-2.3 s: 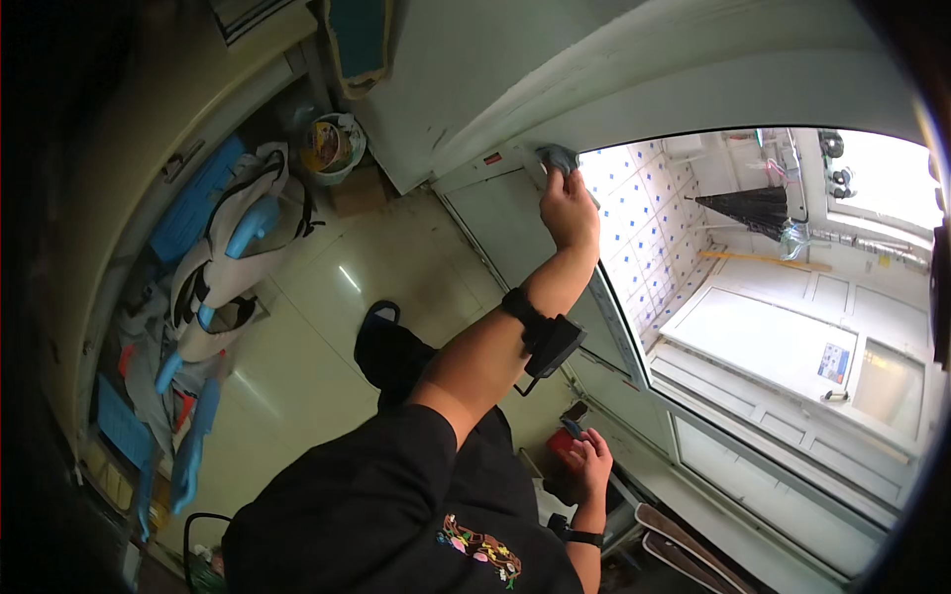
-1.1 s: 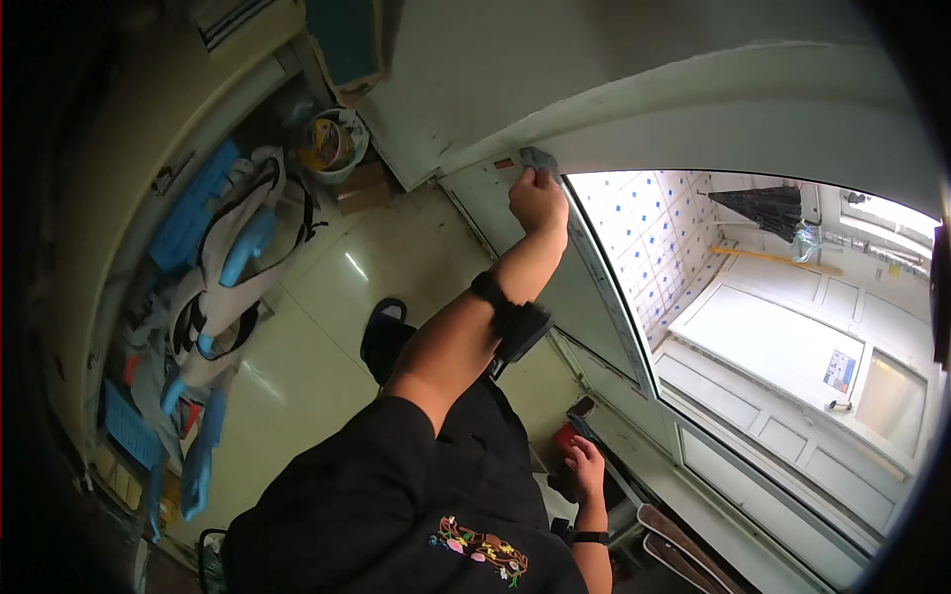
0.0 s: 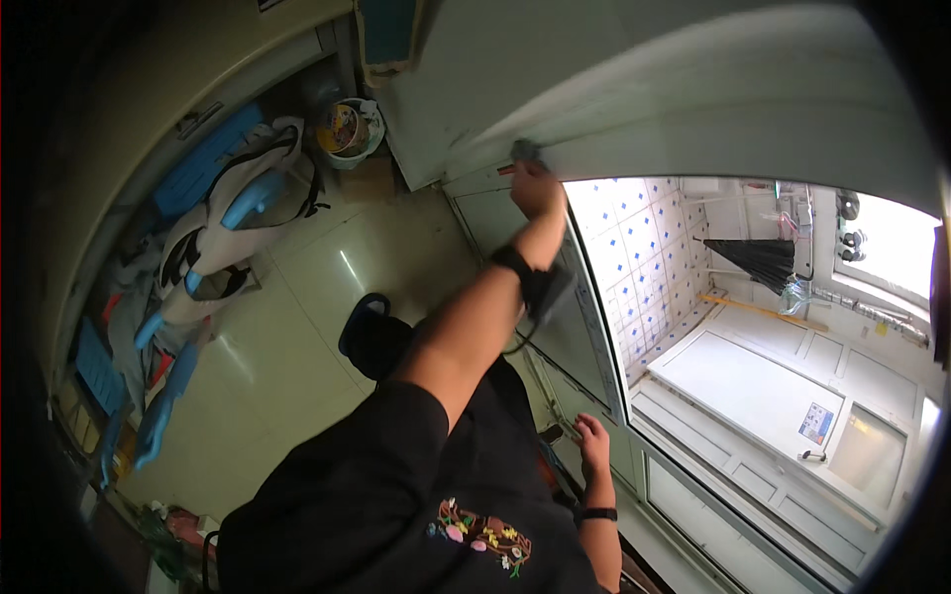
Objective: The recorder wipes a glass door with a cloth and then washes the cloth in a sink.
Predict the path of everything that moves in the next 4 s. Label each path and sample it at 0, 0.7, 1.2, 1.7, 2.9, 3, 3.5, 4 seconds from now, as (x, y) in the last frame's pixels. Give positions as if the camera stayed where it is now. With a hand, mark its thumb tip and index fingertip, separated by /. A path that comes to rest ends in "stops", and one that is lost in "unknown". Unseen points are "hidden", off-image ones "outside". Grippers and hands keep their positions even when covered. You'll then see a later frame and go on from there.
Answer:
gray cleaning cloth: (526, 151) (479, 179) (510, 194) (535, 305) (574, 415) (593, 417) (614, 398) (627, 397)
left hand: (531, 162)/(529, 165) (477, 189)/(485, 173) (507, 206)/(508, 197) (525, 284)/(518, 285) (575, 410)/(582, 401) (590, 422)/(601, 409) (576, 435)/(582, 431) (561, 421)/(570, 415)
right hand: (579, 425)/(578, 416) (523, 403)/(523, 394) (440, 437)/(439, 429) (410, 454)/(408, 447) (582, 427)/(582, 404) (595, 422)/(598, 408) (619, 401)/(617, 401) (633, 404)/(629, 404)

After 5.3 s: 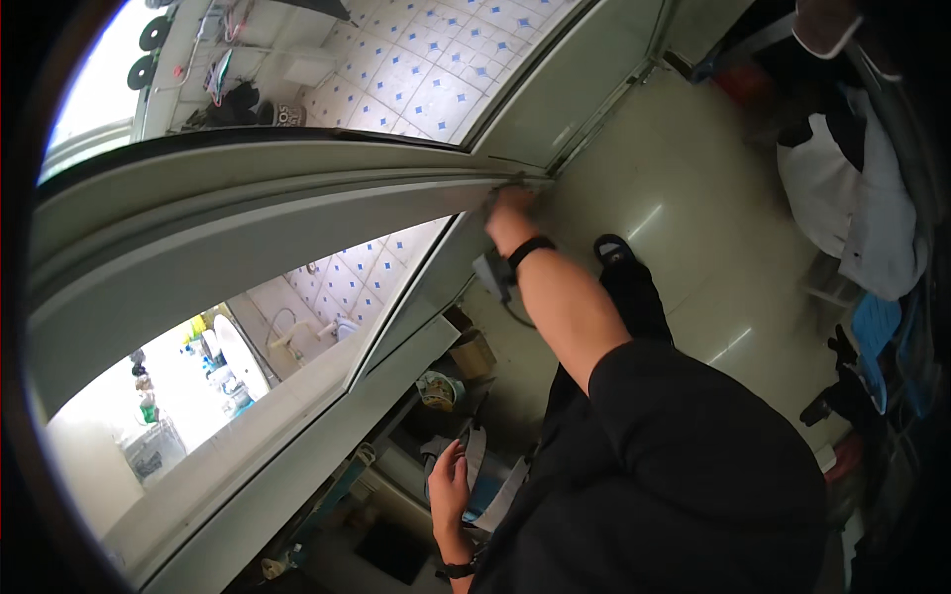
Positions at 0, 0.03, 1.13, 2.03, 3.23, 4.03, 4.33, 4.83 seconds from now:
gray cleaning cloth: (498, 195) (495, 195) (504, 228) (500, 223) (541, 344) (524, 373) (517, 373) (479, 395)
left hand: (466, 460)/(461, 443) (463, 459)/(458, 443) (506, 458)/(499, 442) (521, 461)/(514, 445) (492, 372)/(505, 354) (486, 384)/(486, 381) (488, 380)/(488, 375) (457, 407)/(461, 398)
right hand: (516, 189)/(518, 184) (513, 193)/(517, 187) (497, 193)/(502, 193) (492, 190)/(492, 190) (516, 349)/(516, 349) (499, 377)/(503, 373) (495, 378)/(498, 370) (464, 399)/(467, 388)

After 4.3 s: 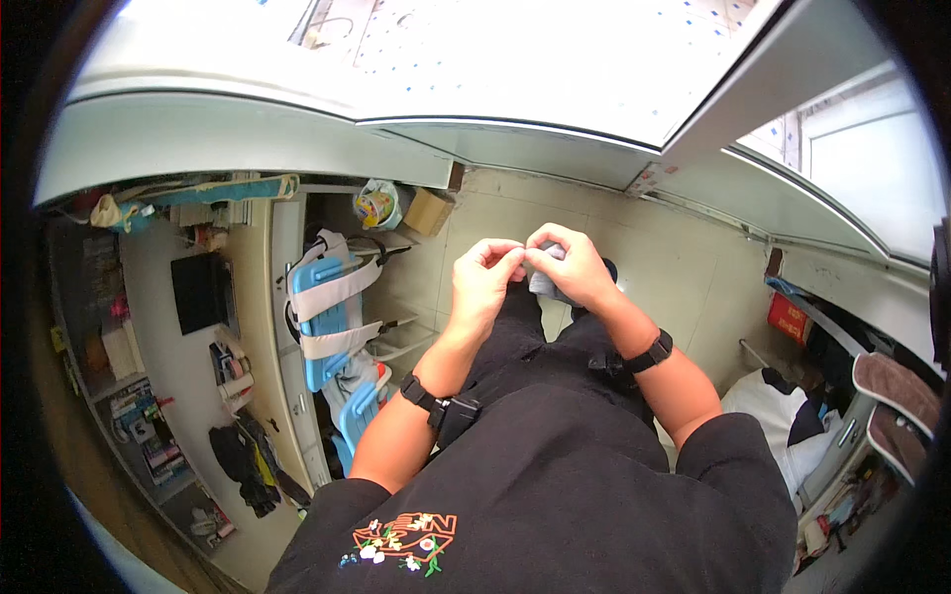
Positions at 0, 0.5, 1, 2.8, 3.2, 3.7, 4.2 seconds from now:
gray cleaning cloth: (547, 273) (481, 252) (474, 266) (628, 211) (574, 151) (467, 129) (396, 118)
left hand: (521, 252)/(520, 249) (449, 239)/(457, 237) (317, 211)/(319, 206) (363, 227)/(374, 234) (382, 297)/(387, 293) (372, 287)/(378, 284) (371, 248)/(379, 244)
right hand: (530, 257)/(533, 254) (466, 240)/(476, 235) (468, 222)/(473, 221) (643, 206)/(642, 198) (563, 160)/(578, 157) (462, 142)/(470, 142) (406, 115)/(401, 113)

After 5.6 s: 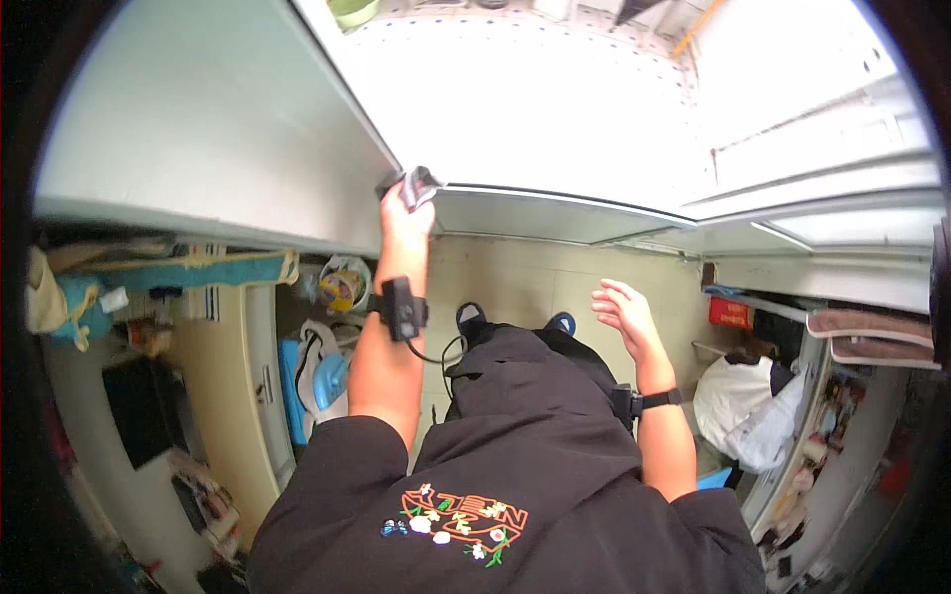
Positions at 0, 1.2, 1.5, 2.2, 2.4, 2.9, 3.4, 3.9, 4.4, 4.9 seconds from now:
gray cleaning cloth: (415, 186) (591, 275) (662, 238) (817, 183) (850, 170) (902, 171) hidden hidden (899, 159) (773, 199)
left hand: (403, 184)/(410, 177) (413, 197)/(398, 170) (302, 120)/(259, 100) (264, 109)/(238, 115) (258, 110)/(236, 117) (266, 98)/(240, 110) (313, 110)/(239, 63) (336, 106)/(277, 70) (604, 141)/(584, 75) (533, 234)/(545, 213)
right hand: (611, 291)/(603, 284) (612, 264)/(603, 258) (670, 242)/(667, 232) (790, 186)/(815, 193) (811, 160)/(852, 177) (866, 146)/(906, 165) unknown

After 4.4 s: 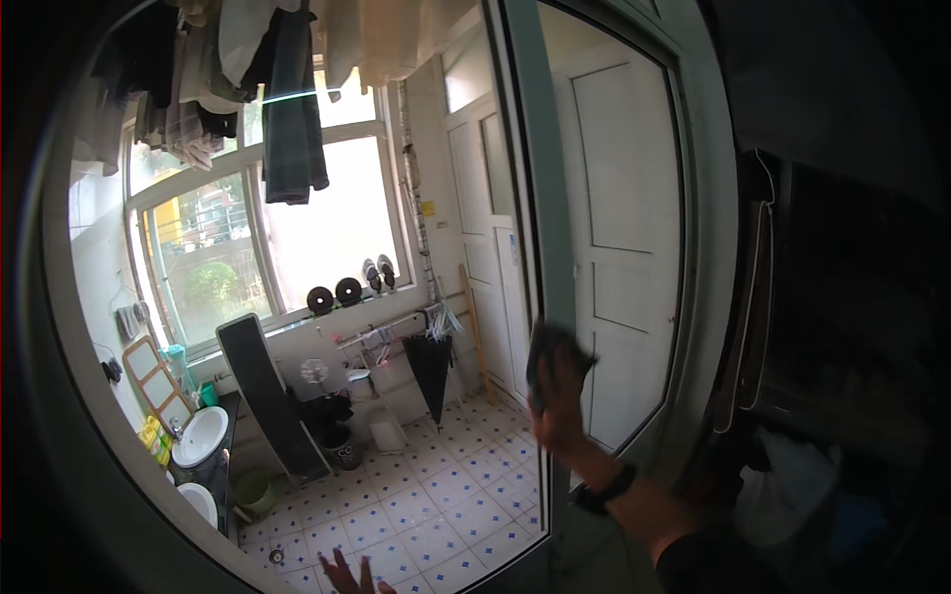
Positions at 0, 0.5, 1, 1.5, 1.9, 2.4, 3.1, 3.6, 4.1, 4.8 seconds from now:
gray cleaning cloth: (557, 356) (575, 464) outside outside (114, 430) (164, 521) outside outside outside outside
sliding glass door: (319, 342) (319, 342) (319, 342) (319, 342) (319, 342) (319, 342) (326, 392) (343, 393) (490, 390) (596, 411)
left hand: (387, 583)/(359, 558) outside outside outside outside (220, 553)/(168, 518) (238, 562)/(222, 560) (269, 551)/(248, 554) (427, 558)/(378, 517) unknown
right hand: (539, 394)/(551, 356) (548, 491)/(570, 469) (460, 592)/(454, 591) (282, 588)/(265, 587) (139, 450)/(116, 425) (194, 544)/(167, 512) (347, 592)/outside outside (469, 585)/(456, 585) (528, 592)/outside

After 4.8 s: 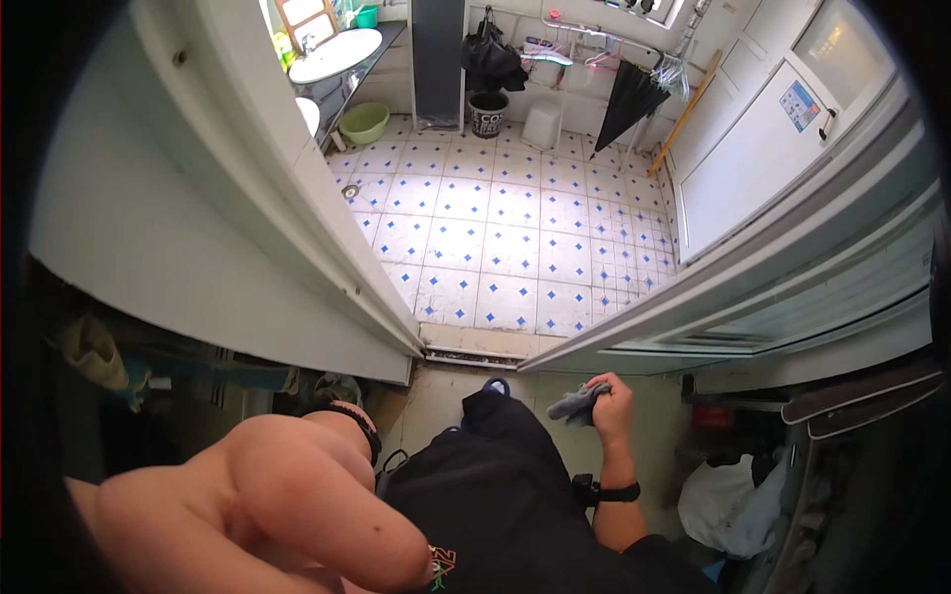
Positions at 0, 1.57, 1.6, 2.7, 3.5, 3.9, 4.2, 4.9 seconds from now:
gray cleaning cloth: (576, 404) hidden hidden hidden hidden hidden (495, 345) (505, 162)
sliding glass door: (773, 304) (773, 304) (773, 304) (704, 513) (707, 503) (677, 515) (682, 473) (682, 473)
left hand: outside (496, 97)/(499, 94) (501, 98)/(504, 96) (641, 174)/(643, 180) (670, 281)/(667, 286) (666, 286)/(662, 290) (644, 268)/(639, 271) (507, 168)/(502, 178)
right hand: (604, 394)/(592, 386) (577, 339)/(580, 349) (575, 338)/(577, 348) (536, 361)/(533, 367) (495, 344)/(490, 351) (472, 345)/(465, 353) (490, 330)/(480, 334) (492, 154)/(490, 167)

